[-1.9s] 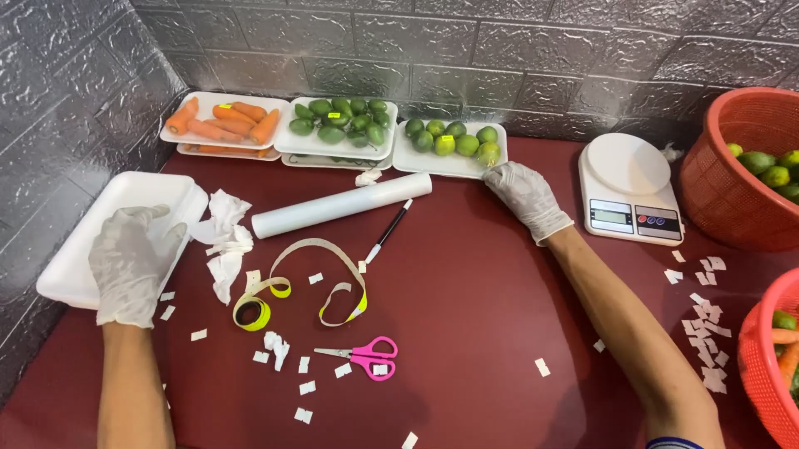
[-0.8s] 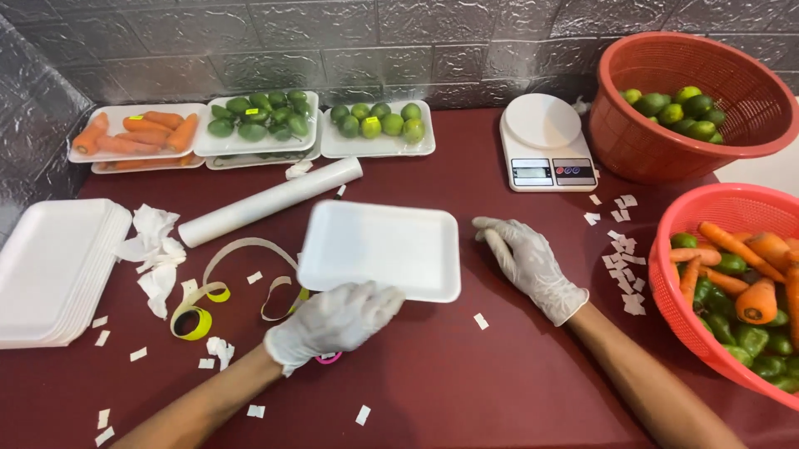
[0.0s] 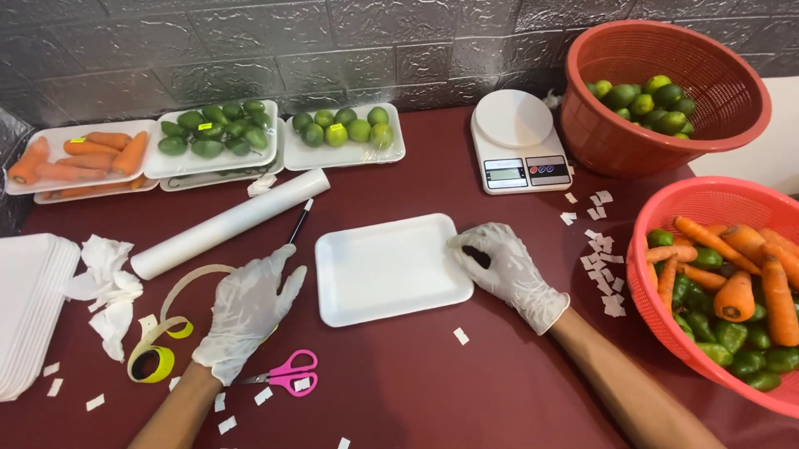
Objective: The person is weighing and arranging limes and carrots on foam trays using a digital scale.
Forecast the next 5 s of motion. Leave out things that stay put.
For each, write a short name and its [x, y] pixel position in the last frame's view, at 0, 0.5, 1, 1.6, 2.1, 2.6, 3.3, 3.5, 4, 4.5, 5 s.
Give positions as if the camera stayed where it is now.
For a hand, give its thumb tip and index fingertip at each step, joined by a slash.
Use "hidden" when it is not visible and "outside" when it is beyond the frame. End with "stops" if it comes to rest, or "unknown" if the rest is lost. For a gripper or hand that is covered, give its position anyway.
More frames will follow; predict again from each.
empty white foam tray: [393, 269] [409, 268] [409, 268] [410, 268] [420, 323] [440, 322] [360, 251] [378, 257] [384, 257] stops
left hand: [299, 273]/[290, 257] [286, 282]/[267, 296] [304, 277]/[309, 249] [336, 308]/[311, 235] [307, 277]/[292, 241] [367, 351]/[389, 310] [335, 316]/[353, 290] [345, 320]/[361, 294] [341, 330]/[338, 290] stops
right hand: [453, 254]/[452, 247] [486, 233]/[508, 257] [491, 222]/[512, 240] [469, 239]/[495, 175] [461, 277]/[455, 220] [457, 279]/[440, 239] [472, 239]/[475, 200] [468, 244]/[469, 207] [446, 296]/[453, 270] stops

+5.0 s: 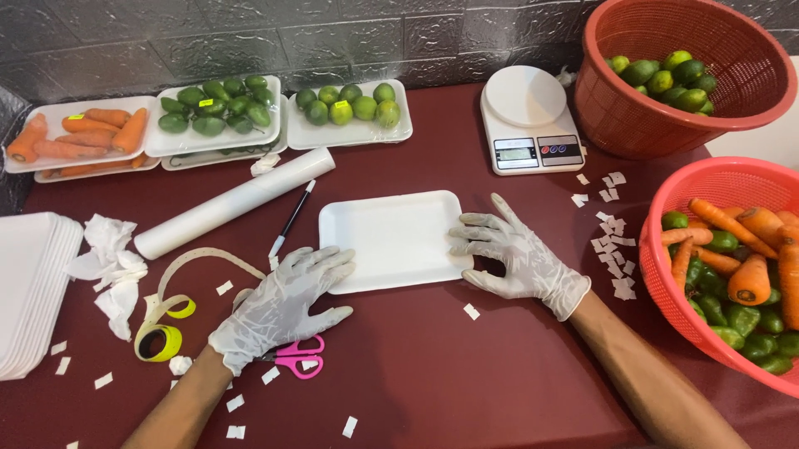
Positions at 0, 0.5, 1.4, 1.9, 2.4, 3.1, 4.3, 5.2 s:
tapered carrot: [763, 224] [763, 224] [763, 224] [763, 224] [763, 224] [763, 224] hidden [788, 195]
left hand: [347, 313]/[350, 268] [346, 314]/[354, 269] [355, 320]/[362, 271] [358, 323]/[364, 271] [362, 317]/[365, 272] [359, 301]/[361, 276] [357, 300]/[365, 270] [361, 308]/[371, 277]
right hand: [460, 276]/[458, 254] [463, 267]/[453, 243] [456, 272]/[465, 250] [455, 272]/[458, 241] [449, 277]/[447, 243] [450, 274]/[438, 239] [750, 219]/[742, 198] [764, 203]/[787, 197]

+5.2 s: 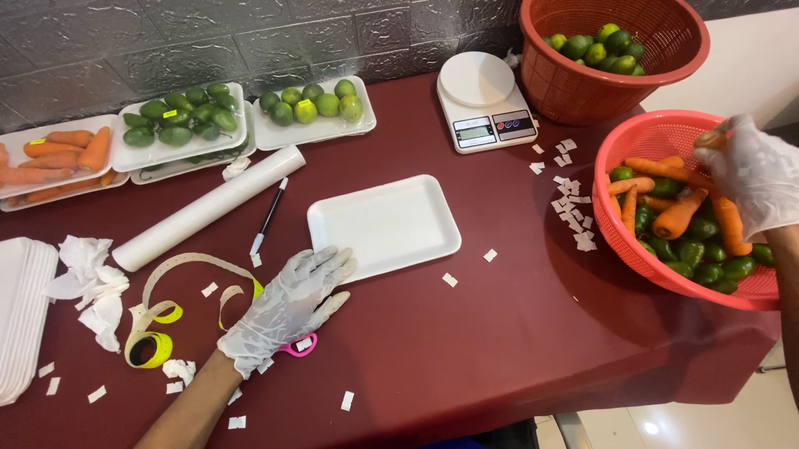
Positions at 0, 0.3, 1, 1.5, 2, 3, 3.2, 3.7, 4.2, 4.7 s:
tapered carrot: [715, 141] [714, 89] [391, 199] [379, 206] stops
thick pointed carrot: [678, 215] [678, 215] [678, 215] [678, 215] [678, 215] [684, 187] [658, 130] [392, 223] [382, 222] [375, 218]
right hand: [697, 151]/[715, 144] [729, 57]/[723, 52] [383, 216]/[373, 186] [380, 230]/[369, 191] [441, 216]/[434, 184] [661, 183]/[689, 185] [649, 142]/[676, 112] [414, 224]/[412, 204] [391, 237]/[374, 185] [368, 228]/[349, 188]

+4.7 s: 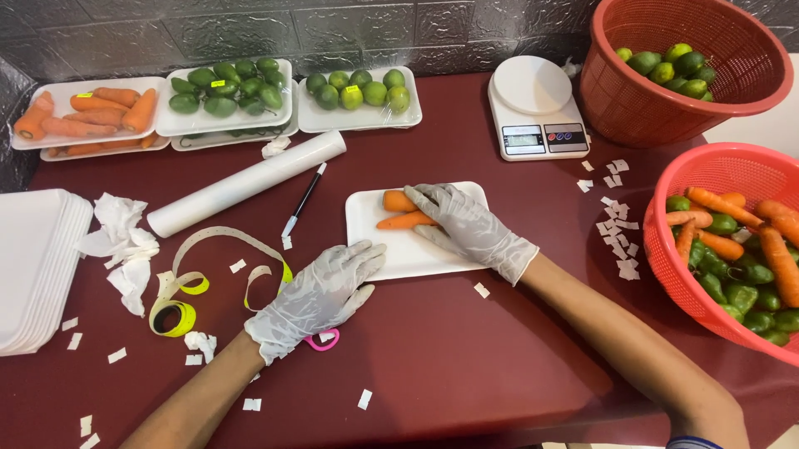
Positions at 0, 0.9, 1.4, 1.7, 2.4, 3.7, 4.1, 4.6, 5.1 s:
blunt carrot: [787, 227] [787, 227] [787, 227] outside [612, 177] [422, 240] [420, 244] [416, 234] [418, 235]
right hand: [406, 229]/[394, 186] [418, 241]/[403, 184] [649, 211]/[651, 169] [789, 236]/outside [602, 196]/[616, 167] [433, 248]/[436, 219] [416, 257]/[412, 205] stops

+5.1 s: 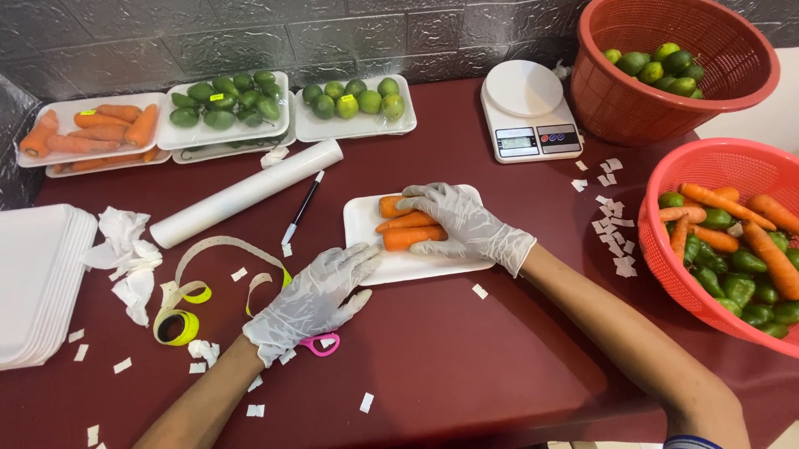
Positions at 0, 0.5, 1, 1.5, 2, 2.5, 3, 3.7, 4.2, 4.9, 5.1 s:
empty white foam tray: [418, 234] [418, 234] [418, 234] [418, 234] [418, 234] [418, 234] [406, 229] [400, 226] stops
tapered carrot: [401, 206] [403, 202] [415, 205] [513, 169] [754, 209] [773, 249] stops
thick pointed carrot: [409, 221] [405, 223] [416, 228] [509, 193] [742, 212] [755, 262] stops
blunt carrot: [415, 237] [412, 239] [420, 248] [511, 214] [733, 228] [727, 260] stops
left hand: [369, 291]/[382, 259] [365, 287]/[380, 266] [366, 288]/[378, 271] [363, 293]/[380, 274] [363, 287]/[386, 266] [366, 285]/[387, 264] [353, 274]/[362, 256] [360, 285]/[366, 260] [356, 283]/[366, 260] stops
right hand: [412, 254]/[404, 210] [410, 256]/[391, 206] [417, 265]/[399, 214] [491, 239]/[485, 162] [722, 255]/[726, 189] [685, 213]/[702, 165] [536, 176]/[535, 144] [544, 166]/[553, 137] [757, 132]/[746, 123] outside/[797, 258] outside/[793, 250]

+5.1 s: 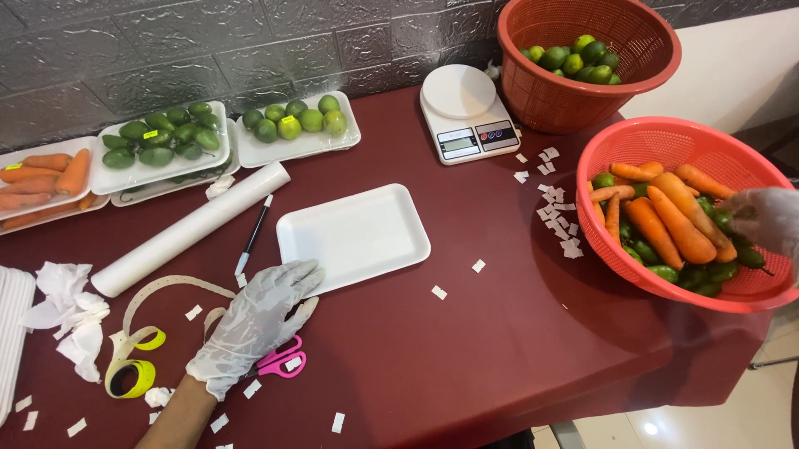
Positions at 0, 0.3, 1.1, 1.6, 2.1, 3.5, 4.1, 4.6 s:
empty white foam tray: [353, 239] [353, 239] [353, 239] [353, 239] [325, 204] [353, 199] [374, 223] [376, 221]
white digital scale: [468, 114] [468, 114] [468, 114] [468, 114] [460, 111] [410, 242] [391, 274] [391, 274]
left hand: [312, 299]/[322, 277] [313, 298]/[320, 278] [314, 295]/[323, 273] [316, 290]/[323, 270] [274, 266]/[274, 242] [301, 267]/[312, 247] [335, 279]/[331, 256] [350, 334]/[345, 312]
right hand: [728, 224]/[720, 211] [664, 123]/[668, 94] [575, 73]/[579, 61] [581, 46]/[574, 42] [424, 108]/[451, 69] [451, 179]/[438, 169] [437, 200]/[442, 177] [457, 203]/[457, 169]

